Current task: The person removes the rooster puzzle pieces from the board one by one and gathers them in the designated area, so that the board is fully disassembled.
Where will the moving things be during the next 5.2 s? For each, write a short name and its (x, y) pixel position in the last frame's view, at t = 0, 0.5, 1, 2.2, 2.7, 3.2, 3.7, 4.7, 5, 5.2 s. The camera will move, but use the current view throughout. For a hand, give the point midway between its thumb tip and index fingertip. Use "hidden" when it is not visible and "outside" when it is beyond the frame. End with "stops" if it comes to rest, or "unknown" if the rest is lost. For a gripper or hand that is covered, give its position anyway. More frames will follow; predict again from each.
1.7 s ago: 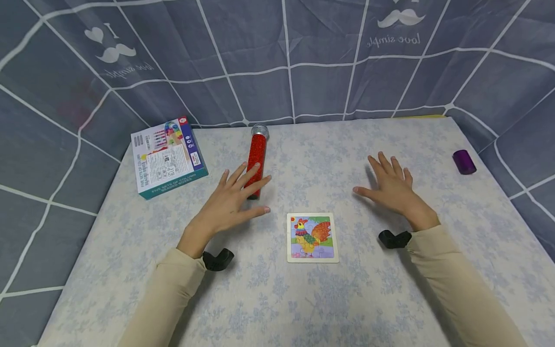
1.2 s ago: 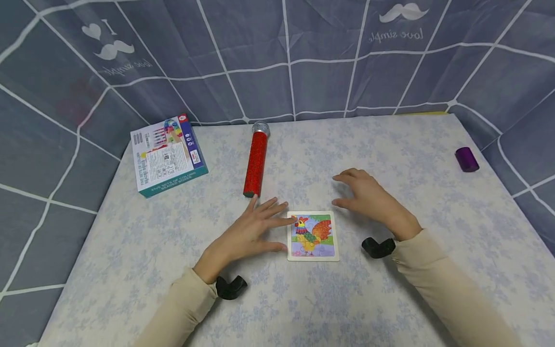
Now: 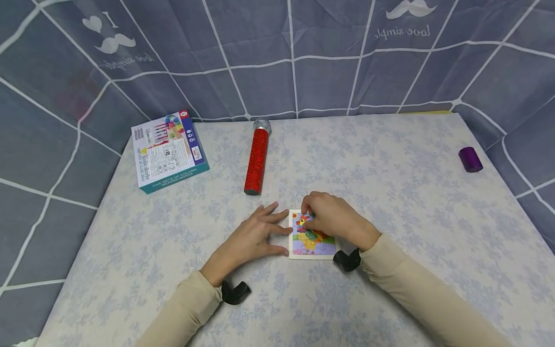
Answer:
puzzle piece with sun and rooster head: (300, 221) (300, 221) (300, 221) (300, 221) (300, 221) (299, 221) (312, 221) (356, 215) stops
right hand: (301, 223) (302, 224) (302, 224) (301, 223) (300, 221) (299, 215) (311, 214) (357, 210) stops

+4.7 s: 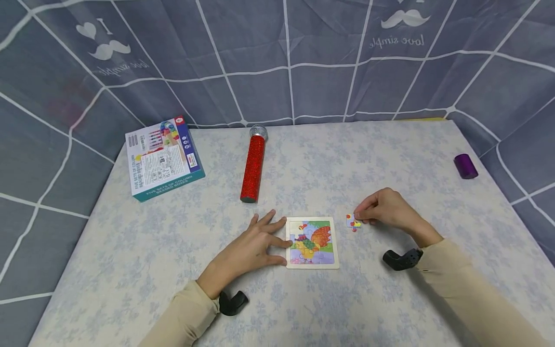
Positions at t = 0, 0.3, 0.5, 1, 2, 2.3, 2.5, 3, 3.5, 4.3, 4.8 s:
light blue puzzle piece: (310, 227) (310, 227) (310, 227) (310, 227) (310, 226) (309, 227) (309, 227) (314, 223) (349, 223) (370, 221) (370, 221)
right hand: (354, 216) (355, 217) (355, 216) (327, 216) (304, 230) (305, 226) (308, 225) (314, 221) (349, 218) (368, 217) (369, 217)

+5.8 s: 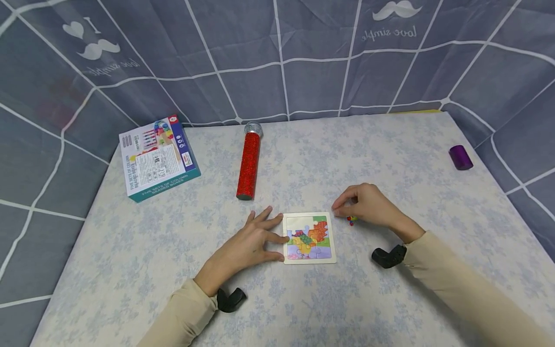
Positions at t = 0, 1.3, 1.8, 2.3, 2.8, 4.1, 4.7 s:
green and red tail puzzle piece: (320, 224) (321, 226) (321, 222) (328, 220) (365, 219) (388, 216) (388, 215)
right hand: (333, 211) (315, 219) (313, 223) (324, 215) (360, 212) (384, 209) (329, 225)

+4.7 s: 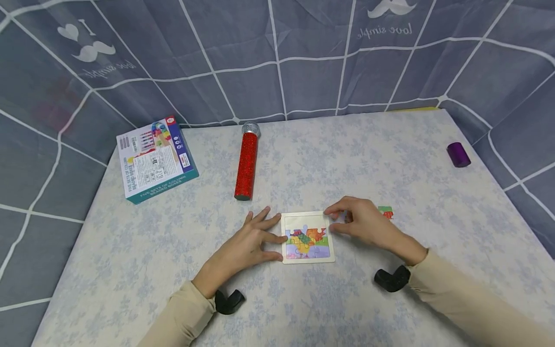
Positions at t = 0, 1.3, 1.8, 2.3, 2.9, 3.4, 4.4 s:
blue, green and purple puzzle piece: (293, 236) (293, 237) (293, 237) (293, 236) (293, 236) (293, 237) (344, 234)
right hand: (327, 224) (295, 241) (294, 240) (295, 240) (296, 236) (296, 237) (346, 233)

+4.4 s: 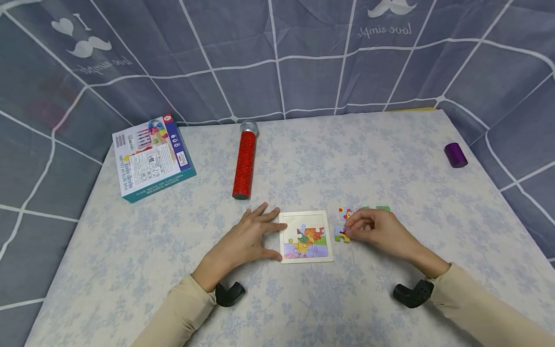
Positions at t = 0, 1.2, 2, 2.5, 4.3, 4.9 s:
right hand: (344, 232) (351, 231) (351, 231) (324, 229) (308, 237) (311, 232)

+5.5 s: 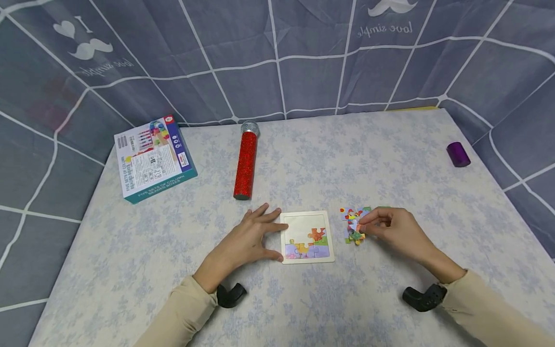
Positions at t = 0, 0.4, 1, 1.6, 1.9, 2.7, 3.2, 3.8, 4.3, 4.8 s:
rooster body puzzle piece: (356, 231) (371, 234) (371, 234) (371, 234) (371, 235) hidden hidden (375, 228) stops
right hand: (357, 227) (375, 228) (375, 229) (374, 230) (373, 230) (324, 235) (320, 238) (320, 237) (321, 240) (323, 231)

